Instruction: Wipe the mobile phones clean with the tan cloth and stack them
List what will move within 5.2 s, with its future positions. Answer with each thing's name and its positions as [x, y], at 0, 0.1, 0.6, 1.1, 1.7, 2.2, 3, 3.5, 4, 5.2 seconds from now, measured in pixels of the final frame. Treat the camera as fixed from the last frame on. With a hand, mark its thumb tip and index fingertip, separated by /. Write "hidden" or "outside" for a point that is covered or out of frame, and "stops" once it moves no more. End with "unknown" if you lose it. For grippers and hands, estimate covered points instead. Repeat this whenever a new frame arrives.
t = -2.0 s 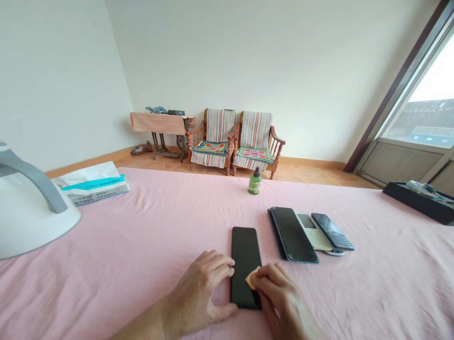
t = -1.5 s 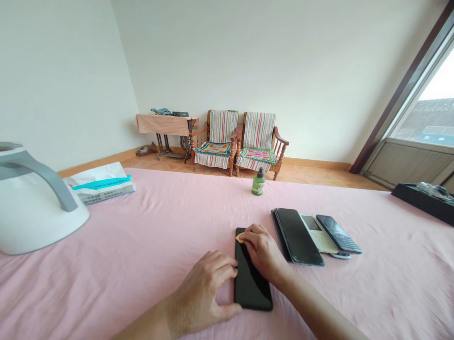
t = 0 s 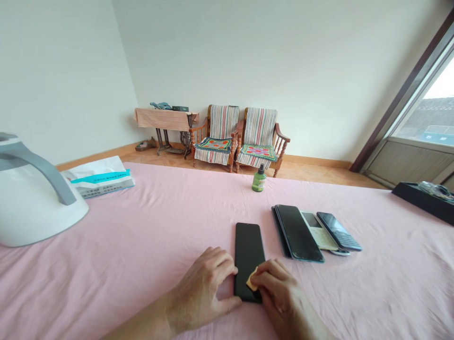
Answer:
small tan cloth: [252, 280] [250, 270] [248, 250] [243, 257] [240, 265] [241, 247] [240, 235] [248, 237] [251, 224] [237, 227]
right hand: [265, 281]/[250, 287] [263, 279]/[247, 286] [255, 256]/[244, 260] [253, 258]/[242, 263] [250, 260]/[240, 265] [248, 249]/[238, 254] [247, 234]/[238, 236] [258, 238]/[247, 238] [255, 227]/[244, 227] [250, 231]/[236, 229]

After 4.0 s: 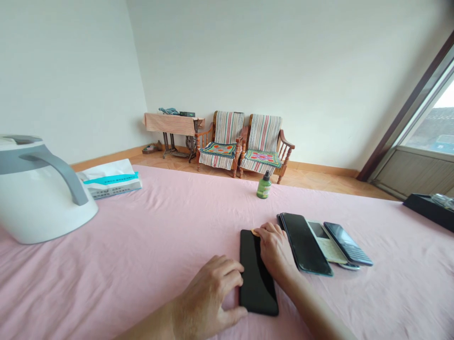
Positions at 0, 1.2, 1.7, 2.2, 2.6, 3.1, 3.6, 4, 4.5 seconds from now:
dark smartphone with glossy blue back: [257, 270] [254, 272] [255, 271] [256, 270] [255, 270] [255, 271] [253, 261] [256, 275] [258, 262]
small tan cloth: [256, 232] [242, 234] [260, 255] [261, 238] [266, 291] [243, 236] [243, 236] [242, 237] [240, 297]
left hand: [241, 314]/[244, 293] [240, 311]/[245, 292] [240, 312]/[245, 292] [241, 312]/[245, 292] [243, 314]/[245, 295] [247, 312]/[238, 312] [247, 305]/[242, 323] [243, 300]/[232, 317] [233, 300]/[250, 266]
right hand: [260, 236]/[249, 234] [256, 239]/[241, 237] [272, 262]/[254, 256] [270, 244]/[259, 247] [277, 301]/[259, 298] [251, 239]/[241, 245] [249, 280]/[236, 292] [251, 239]/[240, 243] [252, 293]/[239, 304]

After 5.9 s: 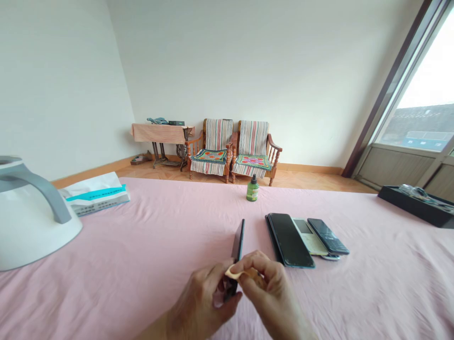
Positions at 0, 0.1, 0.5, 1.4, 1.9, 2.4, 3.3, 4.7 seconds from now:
dark smartphone with glossy blue back: [236, 255] [232, 251] [229, 254] [229, 254] [223, 257] [224, 256] [228, 258] [230, 256]
small tan cloth: [233, 273] [224, 272] [231, 241] [236, 232] [217, 247] [240, 227] [232, 251] [228, 260]
left hand: [233, 292]/[238, 277] [228, 283]/[232, 274] [222, 281]/[228, 281] [219, 278]/[222, 284] [218, 267]/[220, 270] [217, 262]/[217, 266] [224, 266]/[223, 251] [223, 261]/[223, 248]
right hand: [238, 275]/[233, 277] [232, 276]/[223, 278] [242, 246]/[227, 243] [242, 240]/[230, 235] [228, 257]/[212, 249] [244, 232]/[235, 234] [237, 256]/[226, 259] [236, 266]/[223, 269]

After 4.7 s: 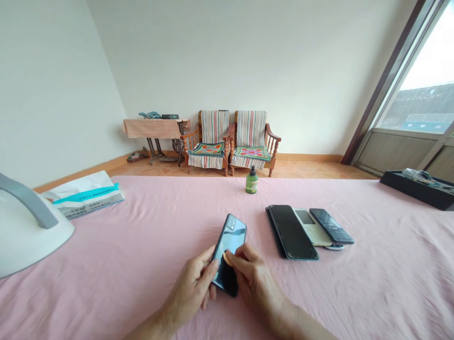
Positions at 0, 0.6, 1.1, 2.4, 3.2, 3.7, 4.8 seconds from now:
dark smartphone with glossy blue back: [229, 253] [232, 254] [240, 254] [241, 248] [235, 249] stops
small tan cloth: [227, 258] [235, 274] [257, 252] [253, 263] [250, 267] stops
left hand: [221, 259]/[222, 245] [215, 267]/[227, 254] [220, 267]/[235, 264] [226, 268]/[238, 257] [222, 265]/[229, 256] [221, 268]/[229, 258] [220, 269]/[232, 259]
right hand: [237, 264]/[223, 267] [247, 281]/[233, 278] [264, 260]/[255, 253] [260, 283]/[247, 268] [260, 283]/[247, 271] stops

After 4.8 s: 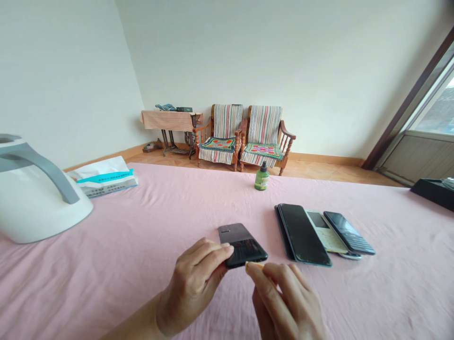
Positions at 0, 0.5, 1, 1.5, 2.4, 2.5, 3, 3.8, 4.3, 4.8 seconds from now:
small tan cloth: [253, 265] [260, 261] [260, 260] [251, 262] [256, 264] [258, 272] [256, 259] [263, 258] [244, 264] [272, 259]
right hand: [262, 283]/[251, 269] [266, 279]/[256, 266] [273, 276]/[262, 262] [262, 282]/[253, 265] [265, 281]/[251, 271] [271, 279]/[260, 271] [268, 277]/[257, 261] [269, 273]/[261, 263] [255, 283]/[241, 268] [275, 255]/[266, 251]

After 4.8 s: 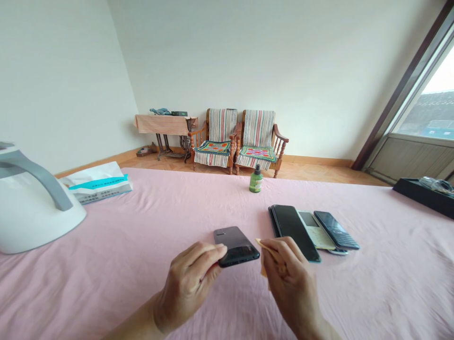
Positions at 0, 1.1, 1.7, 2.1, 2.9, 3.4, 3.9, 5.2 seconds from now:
dark smartphone with glossy blue back: [236, 246] [229, 243] [228, 245] [228, 244] [227, 241] [229, 241] [236, 262] [241, 260]
small tan cloth: [264, 257] [245, 266] [241, 216] [231, 230] [244, 217] [246, 222] [253, 238] [235, 279]
left hand: [218, 260]/[228, 252] [219, 269]/[218, 281] [214, 268]/[215, 283] [214, 268]/[216, 281] [215, 266]/[215, 280] [213, 264]/[213, 278] [231, 286]/[235, 289] [227, 299]/[233, 273]
right hand: [267, 253]/[259, 250] [253, 259]/[244, 259] [245, 223]/[234, 219] [241, 236]/[228, 229] [245, 211]/[239, 212] [250, 219]/[244, 225] [261, 242]/[253, 245] [244, 282]/[231, 287]

